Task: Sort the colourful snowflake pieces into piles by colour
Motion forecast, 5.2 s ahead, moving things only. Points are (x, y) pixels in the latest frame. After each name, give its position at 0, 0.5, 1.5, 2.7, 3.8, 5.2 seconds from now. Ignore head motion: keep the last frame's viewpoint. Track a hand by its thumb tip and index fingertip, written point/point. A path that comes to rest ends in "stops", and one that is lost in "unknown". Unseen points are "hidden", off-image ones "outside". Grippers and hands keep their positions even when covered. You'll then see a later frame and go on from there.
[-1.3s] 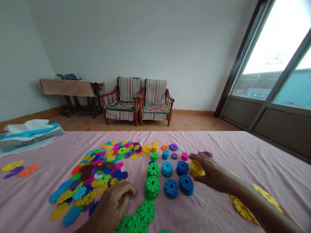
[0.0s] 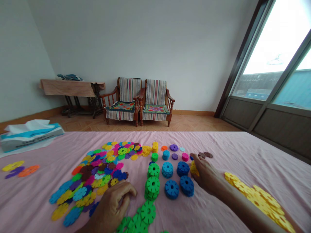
left hand: (126, 196)/(134, 201) (126, 195)/(134, 201) (126, 196)/(135, 200) (126, 195)/(134, 201) (126, 195)/(134, 200) (132, 213)/(145, 223)
right hand: (195, 171)/(190, 158) (206, 177)/(190, 159) (204, 179)/(186, 164) (204, 172)/(197, 160) (208, 171)/(190, 168) outside/(172, 227)

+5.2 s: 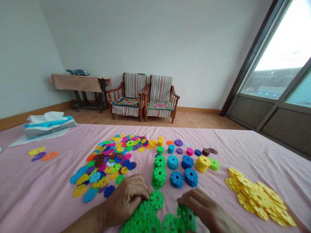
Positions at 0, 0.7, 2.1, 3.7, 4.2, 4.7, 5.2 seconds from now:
green snowflake piece: (185, 211) (164, 171) (159, 174) stops
left hand: (141, 196)/(152, 205) (139, 188)/(148, 195) (140, 186)/(155, 178) (139, 177)/(147, 178) stops
right hand: (187, 226)/(177, 209) (165, 176)/(160, 169) (178, 179)/(168, 175) (169, 218)/(160, 214) unknown

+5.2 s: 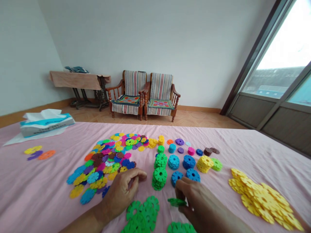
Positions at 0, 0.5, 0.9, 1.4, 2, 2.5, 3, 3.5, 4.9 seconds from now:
few green snowflake pieces: (177, 202) (171, 199) (174, 175) (162, 159) stops
bunch of green snowflake pieces: hidden hidden hidden outside outside outside (137, 231) (146, 220) (135, 211)
left hand: (138, 178)/(147, 179) (138, 177)/(147, 180) (137, 178)/(147, 180) (136, 179)/(147, 179) (136, 177)/(147, 176) (148, 176)/(158, 171) outside/(157, 220) outside/(165, 209) (139, 179)/(140, 187)
right hand: (188, 208)/(180, 205) (180, 201)/(173, 203) (179, 177)/(171, 171) (161, 153)/(161, 150) (163, 155)/(164, 152) (173, 159)/(167, 157) outside/(173, 212) outside/(162, 211) (186, 219)/(177, 195)

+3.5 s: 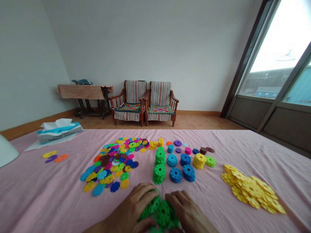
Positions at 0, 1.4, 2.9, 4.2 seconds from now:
green snowflake piece: hidden (181, 199) (160, 168) (159, 169)
green snowflake piece: hidden hidden (163, 201) (171, 186)
bunch of green snowflake pieces: (148, 209) (139, 202) stops
left hand: (159, 228)/(163, 198) (141, 173)/(143, 182) (142, 174)/(143, 183) (142, 176)/(144, 182)
right hand: (174, 229)/(162, 203) (183, 208)/(174, 188) (163, 174)/(159, 157) (172, 196)/(168, 181)

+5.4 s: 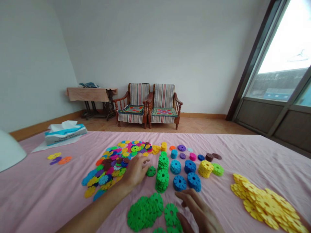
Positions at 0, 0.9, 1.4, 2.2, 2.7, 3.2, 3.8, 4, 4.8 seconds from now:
bunch of green snowflake pieces: (141, 214) (141, 214) (141, 214) (141, 214) (141, 214) (141, 214) (145, 214) (143, 217) (145, 179)
left hand: (149, 164)/(152, 163) (158, 168)/(172, 163) (155, 165)/(175, 166) (155, 164)/(176, 165) (156, 164)/(172, 168) (149, 170)/(157, 171) (134, 227)/(158, 207) (133, 225)/(147, 214) (146, 180)/(146, 176)
right hand: (181, 213)/(175, 196) (182, 213)/(174, 199) (183, 214)/(174, 202) (185, 216)/(174, 203) (185, 216)/(173, 203) (181, 223)/(171, 204) (184, 221)/(172, 205) (184, 222)/(172, 205) (182, 222)/(172, 207)

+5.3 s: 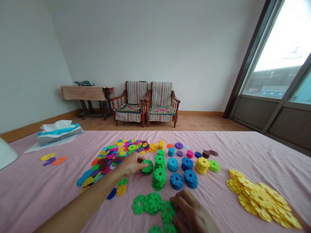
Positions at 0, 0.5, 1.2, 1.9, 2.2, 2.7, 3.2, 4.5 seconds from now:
green snowflake piece: (139, 205) (139, 205) (139, 205) (140, 202) (139, 204) (144, 194) (152, 202) (152, 198)
left hand: (151, 166)/(147, 168) (150, 172)/(151, 162) (149, 170)/(151, 160) (142, 209)/(147, 196) (137, 219)/(141, 204) (143, 200)/(144, 200) (152, 215)/(155, 198) (152, 206)/(159, 199)
right hand: (180, 220)/(168, 206) (179, 220)/(167, 204) (176, 224)/(167, 203) outside/(167, 210) (182, 230)/(174, 218) (177, 230)/(169, 209) (177, 230)/(169, 209) (177, 231)/(168, 207)

